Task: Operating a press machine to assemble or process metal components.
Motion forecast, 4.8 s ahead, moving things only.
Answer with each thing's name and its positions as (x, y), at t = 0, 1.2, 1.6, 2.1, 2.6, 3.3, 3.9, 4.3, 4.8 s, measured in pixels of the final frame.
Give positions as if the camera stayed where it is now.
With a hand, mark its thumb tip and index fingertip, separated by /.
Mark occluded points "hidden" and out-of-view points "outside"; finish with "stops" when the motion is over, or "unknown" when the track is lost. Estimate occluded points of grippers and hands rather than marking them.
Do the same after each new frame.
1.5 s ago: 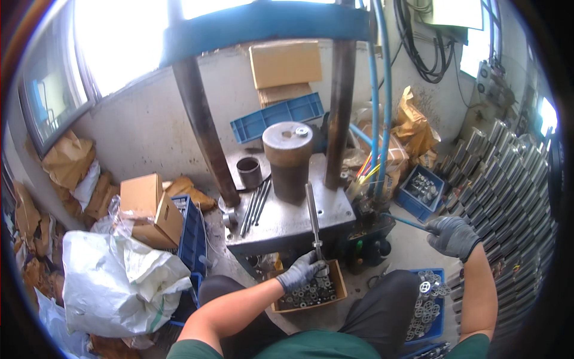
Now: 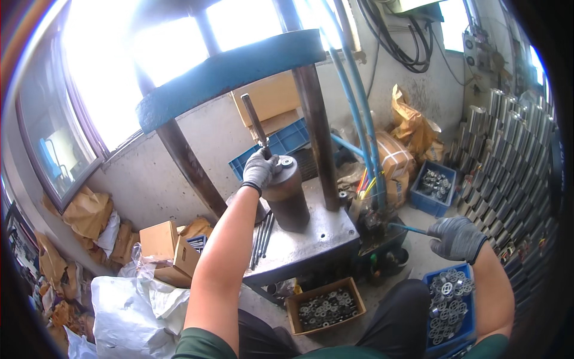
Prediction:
metal shaft with washer: (256, 126) (269, 121) (269, 128) (269, 131) (272, 125) (271, 130) stops
blue press control lever: (415, 230) (412, 245) (413, 247) (410, 211) (414, 243) stops
left hand: (277, 154)/(271, 153) (275, 135)/(274, 132) (265, 137)/(272, 133) (267, 141)/(270, 141) (271, 139)/(276, 135) (268, 142)/(275, 139) stops
right hand: (434, 241)/(433, 233) (433, 283)/(436, 280) (434, 282)/(434, 279) (437, 166)/(431, 160) (443, 270)/(437, 265) (434, 285)/(435, 279) (435, 277)/(434, 269) (436, 270)/(433, 261) (437, 276)/(433, 269)

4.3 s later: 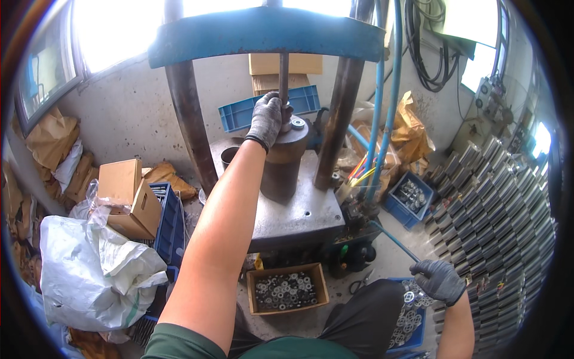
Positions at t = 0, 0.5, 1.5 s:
blue press control lever: (398, 244) (399, 246) (408, 200)
left hand: (277, 100)/(285, 96) (278, 100)/(285, 96) (271, 93)/(275, 89)
right hand: (416, 277)/(413, 268) (415, 283)/(411, 275) (433, 146)/(435, 144)

